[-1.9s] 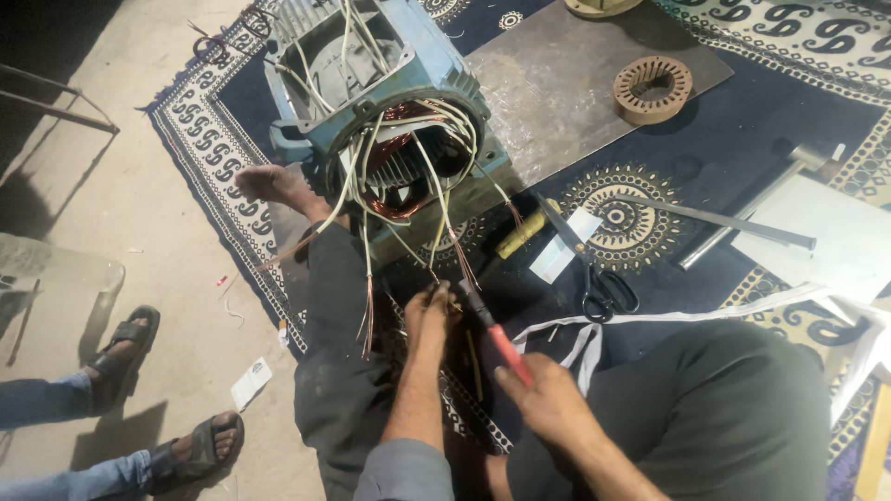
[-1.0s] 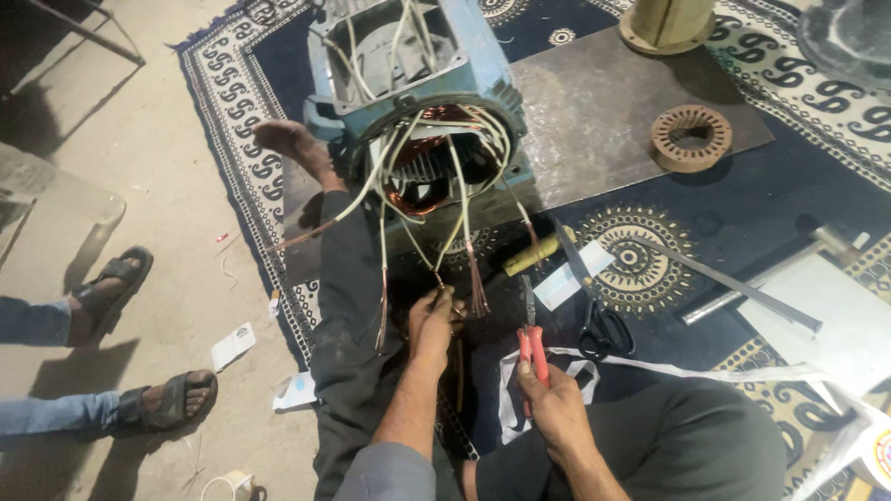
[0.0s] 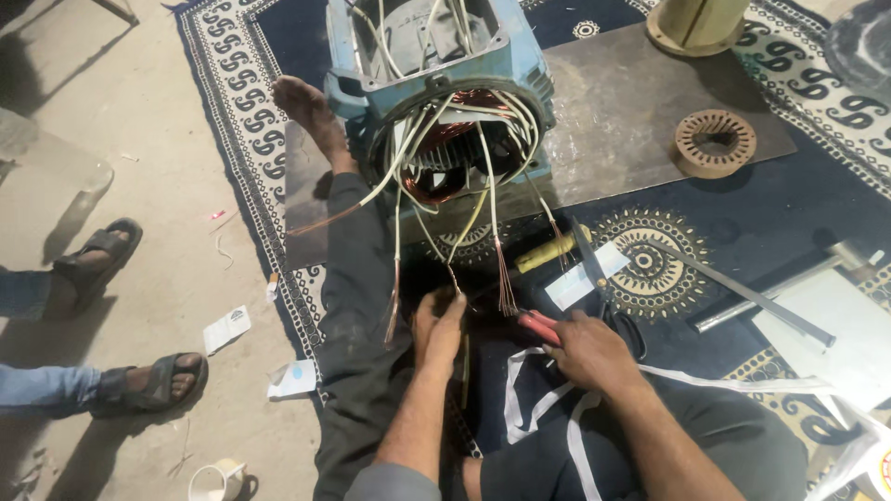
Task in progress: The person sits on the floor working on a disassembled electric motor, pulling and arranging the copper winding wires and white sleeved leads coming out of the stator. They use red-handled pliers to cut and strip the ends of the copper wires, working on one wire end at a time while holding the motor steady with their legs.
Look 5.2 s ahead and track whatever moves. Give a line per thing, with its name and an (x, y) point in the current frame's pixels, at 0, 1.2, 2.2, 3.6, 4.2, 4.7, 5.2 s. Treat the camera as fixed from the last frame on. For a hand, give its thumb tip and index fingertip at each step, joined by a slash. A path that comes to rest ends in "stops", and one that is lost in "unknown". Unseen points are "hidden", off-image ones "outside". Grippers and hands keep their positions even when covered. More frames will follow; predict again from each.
twisted pair of sleeved copper leads: (454, 280) (447, 280) (472, 278) (475, 278) (474, 288) stops
left hand: (459, 297)/(450, 288) (439, 226)/(426, 208) (456, 225)/(443, 225) (455, 223)/(428, 193) (470, 241)/(434, 199) (469, 243)/(455, 213) (468, 240)/(429, 208)

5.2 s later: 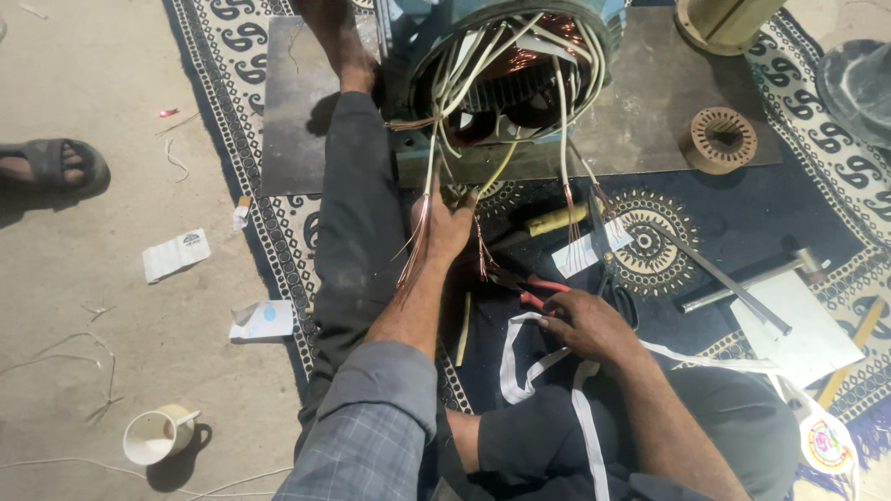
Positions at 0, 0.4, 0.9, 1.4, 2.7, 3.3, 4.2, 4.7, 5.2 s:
twisted pair of sleeved copper leads: (480, 244) (481, 249) (459, 218) (457, 227) (447, 219) (471, 234) stops
thin white-sleeved copper lead: (592, 181) (592, 181) (592, 181) (592, 181) (592, 181) (588, 184) (573, 184) (584, 183) (579, 191)
left hand: (477, 194)/(440, 150) (486, 208)/(457, 166) (494, 259)/(479, 233) (501, 290)/(494, 263) (475, 239)/(452, 193) (534, 265)/(530, 248) (542, 309)/(541, 297) (543, 310)/(543, 300) (522, 294)/(523, 282)
right hand: (544, 323)/(551, 310) (540, 320)/(546, 304) (533, 306)/(538, 285) (525, 299)/(530, 278) (526, 304)/(527, 283) (601, 246)/(571, 246) (585, 207)/(570, 215) (593, 210)/(580, 210) (582, 216)/(569, 216)

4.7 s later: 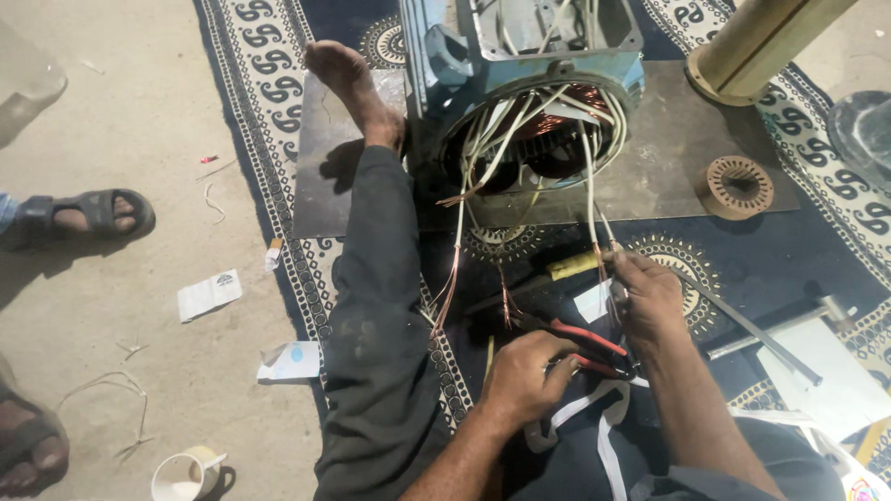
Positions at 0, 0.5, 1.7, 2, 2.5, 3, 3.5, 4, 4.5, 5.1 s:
yellow insulating sleeve: hidden hidden hidden hidden hidden hidden (541, 371) (497, 361) (446, 349) (453, 364)
thin white-sleeved copper lead: (610, 234) (609, 241) (615, 256) (614, 253) (615, 238) stops
left hand: (574, 360)/(573, 349) (552, 342)/(553, 330) (528, 244)/(543, 254) (559, 225)/(573, 232) (533, 331)/(518, 348) (505, 369)/(501, 352) (523, 413)/(524, 396) (399, 327)/(397, 321) (448, 343)/(444, 332) (445, 344)/(439, 337)
right hand: (618, 258)/(605, 257) (608, 264)/(594, 263) (603, 272)/(592, 273) (604, 273)/(592, 271) (631, 264)/(598, 269) (554, 310)/(558, 305) (539, 326)/(544, 317) (530, 330)/(539, 316) (517, 338)/(522, 323) (457, 408)/(460, 402)

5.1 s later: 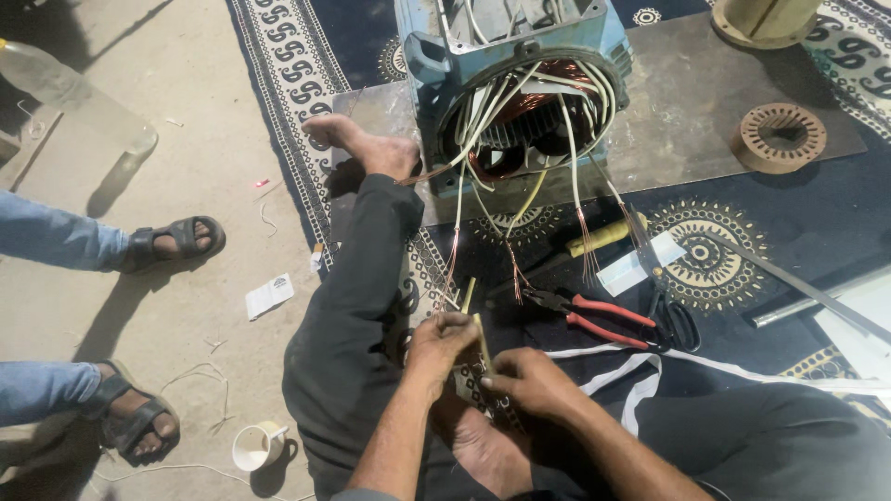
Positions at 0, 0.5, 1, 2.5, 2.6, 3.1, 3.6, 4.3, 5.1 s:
yellow insulating sleeve: (483, 344) (501, 335) (501, 328) (676, 272) (648, 277) (638, 276) (631, 291) (647, 319) (643, 321)
yellow insulating sleeve: (468, 295) (478, 302) (482, 315) hidden hidden hidden hidden hidden hidden
white-sleeved copper lead: (576, 202) (576, 202) (576, 202) (576, 202) (576, 202) (589, 202) (594, 208) (605, 202) (613, 199)
left hand: (475, 326)/(469, 321) (479, 324)/(469, 309) (487, 324)/(490, 322) (500, 261)/(501, 262) (505, 252)/(512, 254) (581, 229)/(584, 224) (585, 243)/(591, 238) (604, 252)/(604, 252) (608, 248)/(608, 248)
right hand: (487, 383)/(491, 380) (501, 372)/(501, 373) (500, 365)/(502, 365) (664, 315)/(660, 307) (645, 319)/(641, 310) (643, 322)/(637, 307) (646, 329)/(640, 320) (679, 351)/(673, 346) (675, 353)/(664, 345)

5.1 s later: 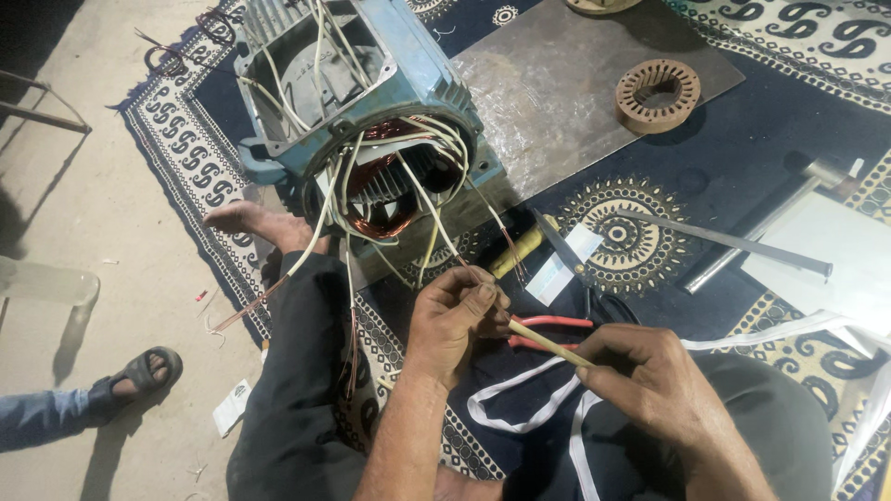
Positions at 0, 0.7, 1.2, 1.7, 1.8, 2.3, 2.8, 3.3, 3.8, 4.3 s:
yellow insulating sleeve: (548, 345) (510, 311) (486, 287) (474, 296) (463, 285) (434, 224) (432, 230) (421, 223) (427, 223) (434, 225)
white-sleeved copper lead: (455, 252) (457, 250) (451, 245) (440, 242) (436, 237) (453, 261) (446, 273) (428, 263) (442, 263) (444, 267)
left hand: (488, 286)/(491, 284) (467, 269)/(487, 262) (474, 267)/(455, 229) (458, 256)/(448, 243) (449, 244)/(440, 238) (393, 183)/(403, 186) (462, 296)/(472, 290) (438, 273)/(436, 269) (423, 253)/(445, 251) (449, 237)/(438, 227)
right hand: (583, 372)/(579, 361) (527, 342)/(529, 326) (497, 313)/(505, 292) (486, 338)/(495, 312) (483, 338)/(492, 312) (496, 332)/(503, 312) (481, 340)/(483, 324) (493, 332)/(497, 320) (505, 313)/(506, 307) (546, 257)/(552, 249)

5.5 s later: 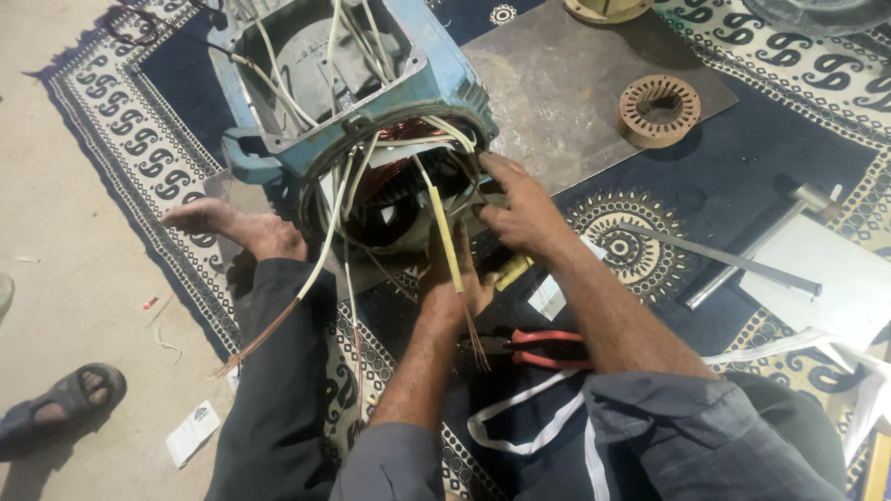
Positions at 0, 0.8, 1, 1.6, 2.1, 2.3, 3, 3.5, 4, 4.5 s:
yellow insulating sleeve: (445, 239) (426, 222) (423, 200) (436, 204) (446, 206) (447, 201) (455, 160) (510, 196) (507, 202) (468, 199)
white-sleeved copper lead: (458, 287) (430, 242) (423, 204) (449, 189) (425, 211) (424, 210) (465, 170) (546, 233) (555, 235) (510, 239)
thin white-sleeved copper lead: (480, 198) (460, 181) (454, 197) (459, 206) hidden hidden hidden (541, 250) (541, 250) (533, 242)
left hand: (496, 277)/(457, 239) (437, 251)/(432, 239) (417, 247)/(416, 213) (447, 240)/(444, 234) (419, 256)/(420, 231) (416, 260)/(421, 233) (438, 200)/(431, 201) (461, 160)/(474, 145) (488, 223)/(484, 207) (495, 215)/(495, 222)
right hand: (483, 207)/(478, 150) (461, 201)/(452, 182) (468, 209)/(449, 188) (472, 215)/(448, 203) (472, 202)/(450, 188) (477, 193)/(455, 173) (503, 208)/(472, 167) (563, 254)/(556, 241) (573, 256)/(565, 239) (539, 274)/(532, 258)

